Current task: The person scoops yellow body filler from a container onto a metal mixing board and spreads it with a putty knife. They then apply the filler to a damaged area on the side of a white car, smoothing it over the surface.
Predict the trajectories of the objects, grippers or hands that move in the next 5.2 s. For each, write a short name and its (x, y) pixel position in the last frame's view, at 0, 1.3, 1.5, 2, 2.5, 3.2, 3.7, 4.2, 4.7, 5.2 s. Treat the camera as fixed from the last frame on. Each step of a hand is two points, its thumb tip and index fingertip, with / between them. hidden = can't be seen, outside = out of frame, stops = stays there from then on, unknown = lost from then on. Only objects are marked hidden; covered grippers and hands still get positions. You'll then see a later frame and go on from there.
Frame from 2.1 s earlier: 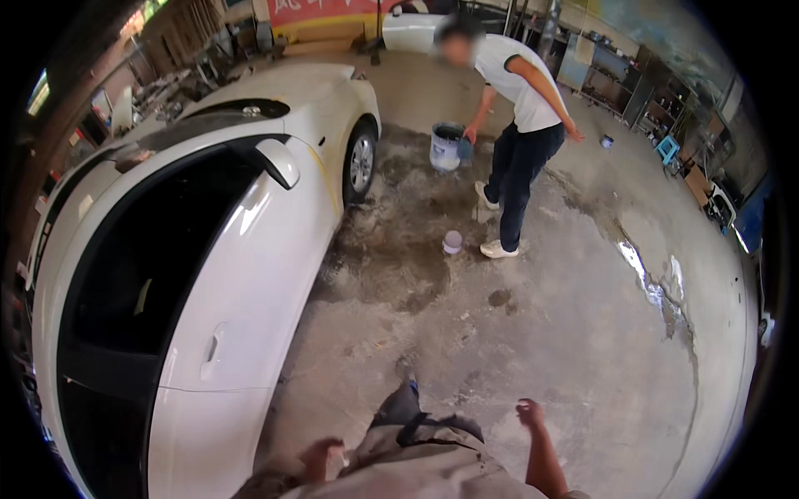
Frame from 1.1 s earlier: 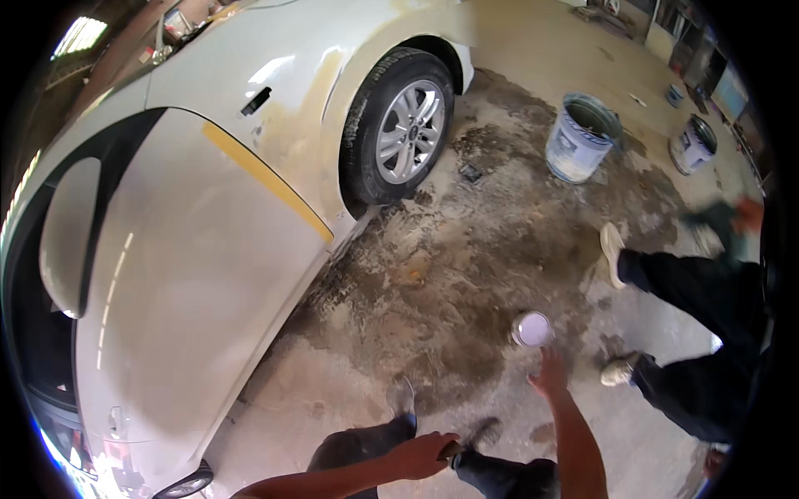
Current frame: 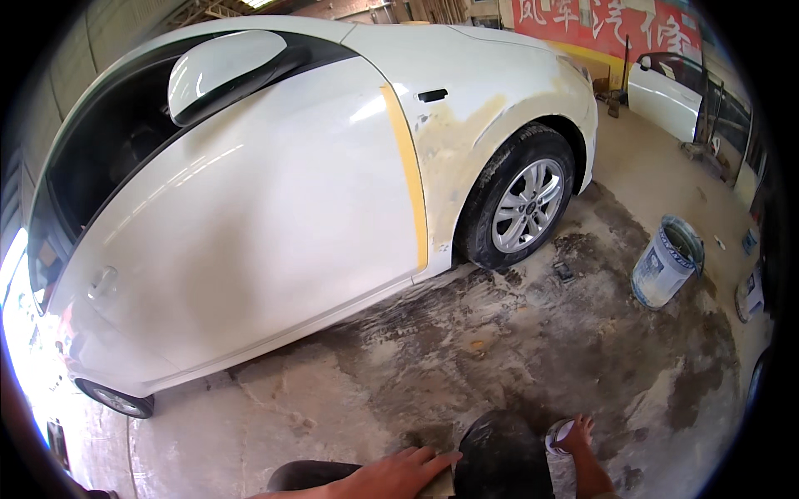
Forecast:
metal mixing board: (438, 482) (448, 435) (455, 434) (491, 450) (467, 420) (478, 436) (471, 445) (462, 450) (468, 459) (473, 461)
flat metal putty knife: hidden hidden (458, 441) (500, 446) (530, 459) (585, 443) (609, 439) (590, 442) (578, 436) (576, 437)
round filler can lid: (566, 435) hidden hidden hidden hidden hidden hidden (563, 492) stops
left hand: (431, 495)/(456, 457) (476, 426)/(466, 398) (485, 433)/(467, 400) (494, 469)/(490, 415) (479, 435)/(474, 401) (464, 423)/(472, 416) (461, 438)/(469, 414) (453, 441)/(459, 421) (452, 451)/(460, 427) (458, 455)/(467, 430)
right hand: (550, 447)/(580, 415) (525, 446)/(531, 436) (444, 484)/(479, 424) (479, 486)/(504, 422) (524, 468)/(521, 452) (607, 429)/(575, 421) (615, 440)/(606, 428) (594, 449)/(598, 444) (581, 438)/(580, 434) (578, 437)/(582, 438)

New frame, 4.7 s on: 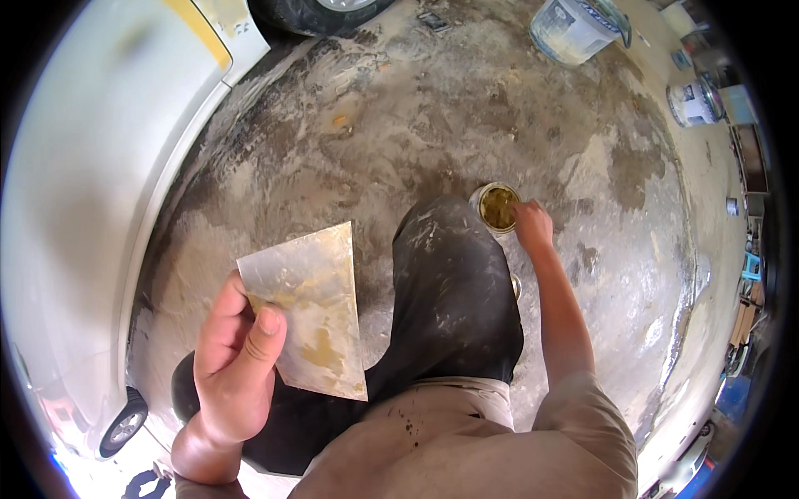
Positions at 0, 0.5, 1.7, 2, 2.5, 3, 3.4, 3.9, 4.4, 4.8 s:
metal mixing board: (312, 312) (319, 317) (322, 295) (331, 285) (352, 200) (327, 270) (321, 277) (283, 247) (277, 208) (300, 217)
flat metal putty knife: (509, 208) (508, 210) (522, 223) (544, 215) (582, 157) (484, 273) (530, 280) (536, 247) (521, 119) (501, 118)
left hand: (267, 315)/(279, 255) (274, 321)/(289, 256) (281, 296)/(293, 240) (290, 278)/(296, 231) (270, 169)/(300, 132) (232, 193)/(278, 143) (225, 228)/(262, 171) (190, 217)/(214, 165) (199, 228)/(207, 189) (229, 248)/(240, 175)
right hand: (514, 210)/(512, 205) (510, 210)/(515, 211) (535, 228)/(534, 226) (558, 222)/(554, 219) (669, 238)/(679, 217) (585, 308)/(570, 313) (621, 296)/(578, 310) (641, 261)/(605, 256) (511, 172)/(529, 128) (456, 205)/(452, 163)

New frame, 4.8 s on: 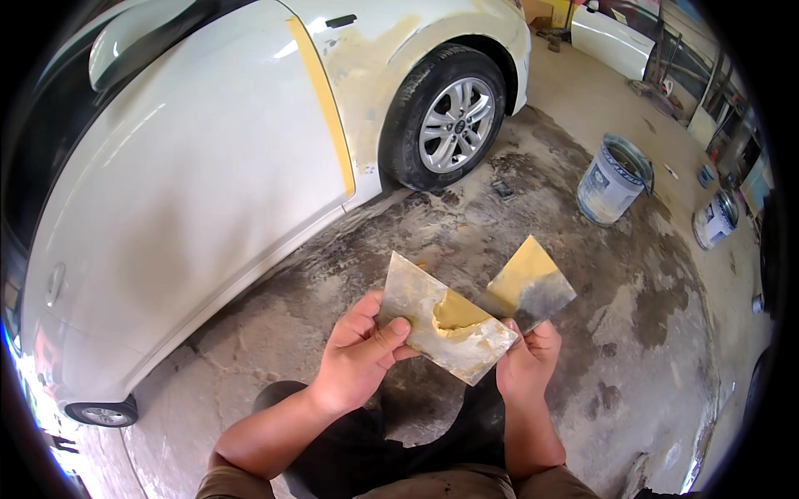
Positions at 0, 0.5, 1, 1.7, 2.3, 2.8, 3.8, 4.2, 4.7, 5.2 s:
metal mixing board: (439, 318) (425, 326) (420, 326) (445, 352) (442, 360) (408, 365) (442, 360) (444, 359) (435, 348) (437, 341)
flat metal putty knife: (532, 286) (468, 320) (478, 314) (526, 315) (478, 345) (495, 353) (499, 357) (500, 359) (502, 306) (505, 328)
left hand: (401, 323)/(412, 292) (383, 330)/(390, 301) (381, 331)/(389, 306) (400, 343)/(416, 316) (403, 345)/(423, 327) (389, 328)/(401, 301) (411, 342)/(422, 316) (413, 346)/(420, 319) (404, 338)/(409, 309) (401, 336)/(403, 310)
right hand: (504, 329)/(505, 308) (469, 349)/(463, 335) (468, 354)/(465, 339) (521, 324)/(504, 325) (470, 349)/(432, 346) (495, 345)/(478, 377) (463, 355)/(432, 348) (474, 360)/(446, 345) (504, 325)/(507, 311) (460, 377)/(468, 345)

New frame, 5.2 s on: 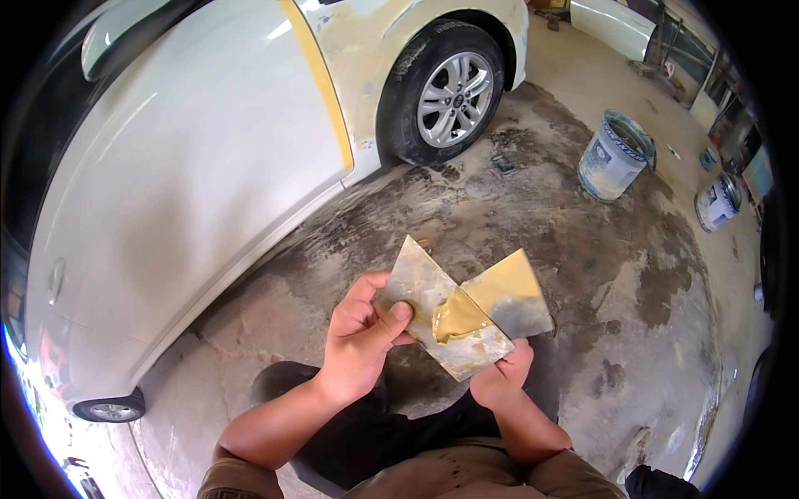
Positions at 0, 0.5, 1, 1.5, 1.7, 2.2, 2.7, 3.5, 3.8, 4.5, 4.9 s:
metal mixing board: (439, 309) (437, 336) (427, 350) (448, 367) (463, 387) (460, 378) (458, 369) (463, 359) (462, 354) (451, 343) (452, 343)
flat metal putty knife: (509, 297) (508, 276) (482, 331) (529, 311) (527, 310) (501, 323) (483, 333) (489, 322) (508, 321) (532, 339) (533, 327)
left hand: (402, 304)/(404, 278) (398, 312)/(409, 285) (400, 323)/(416, 295) (422, 337)/(436, 314) (442, 360)/(457, 344) (439, 352)/(452, 339) (436, 343)/(447, 325) (437, 338)/(445, 319) (437, 332)/(444, 311) (429, 326)/(430, 302) (432, 325)/(435, 302)
right hand: (464, 349)/(472, 315) (488, 316)/(487, 294) (453, 361)/(453, 338) (522, 324)/(500, 315) (525, 319)/(489, 312) (501, 333)/(465, 317) (481, 335)/(455, 336) (461, 333)/(435, 328) (504, 326)/(479, 330) (553, 341)/(557, 340) (547, 337)/(549, 335)

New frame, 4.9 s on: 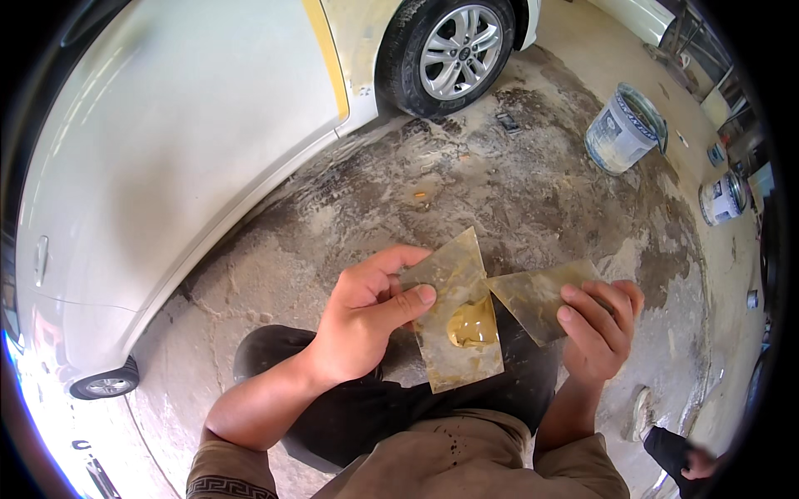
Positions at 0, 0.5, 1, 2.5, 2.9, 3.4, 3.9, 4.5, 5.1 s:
metal mixing board: (456, 312) (446, 312) (442, 325) (443, 330) (466, 329) (473, 338) (469, 332) (464, 332) (454, 356)
flat metal putty knife: (547, 299) (604, 229) (569, 283) (591, 297) (563, 266) (535, 285) (567, 288) (593, 234) (564, 293)
left hand: (434, 290)/(437, 262) (420, 290)/(428, 263) (409, 312)/(415, 281) (409, 310)/(419, 277) (439, 308)/(446, 285) (442, 314)/(452, 286) (439, 310)/(449, 281) (444, 314)/(451, 284) (425, 340)/(434, 309)
right hand: (561, 311)/(565, 310) (612, 244)/(613, 235) (579, 282)/(585, 280) (589, 294)/(583, 288) (576, 261)/(566, 255) (557, 284)/(560, 269) (591, 293)/(602, 281) (611, 231)/(612, 233) (574, 284)/(572, 290)

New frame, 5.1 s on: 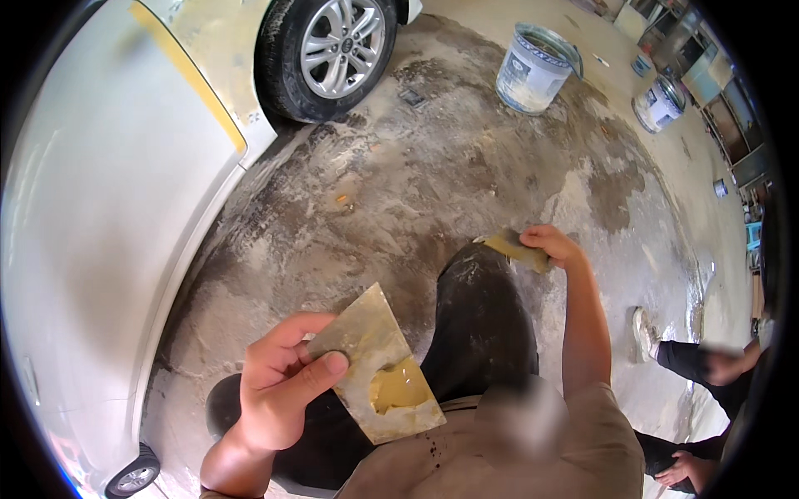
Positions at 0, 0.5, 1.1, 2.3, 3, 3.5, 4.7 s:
metal mixing board: (377, 367) (369, 362) (346, 305) (351, 297) (352, 295) (357, 292) (326, 279)
flat metal putty knife: (517, 249) (524, 258) (478, 226) (407, 274) (403, 271) (407, 264) (362, 243)
left hand: (338, 360)/(342, 325) (327, 356)/(329, 318) (290, 310)/(299, 280) (305, 298)/(310, 279) (312, 304)/(310, 280) (317, 296)/(318, 274) (292, 303)/(283, 268)
right hand: (524, 236)/(524, 243) (533, 247)/(532, 247) (513, 230)/(508, 227) (522, 231)/(521, 225) (480, 298)/(491, 282) (469, 287)/(480, 269) (529, 247)/(545, 232)

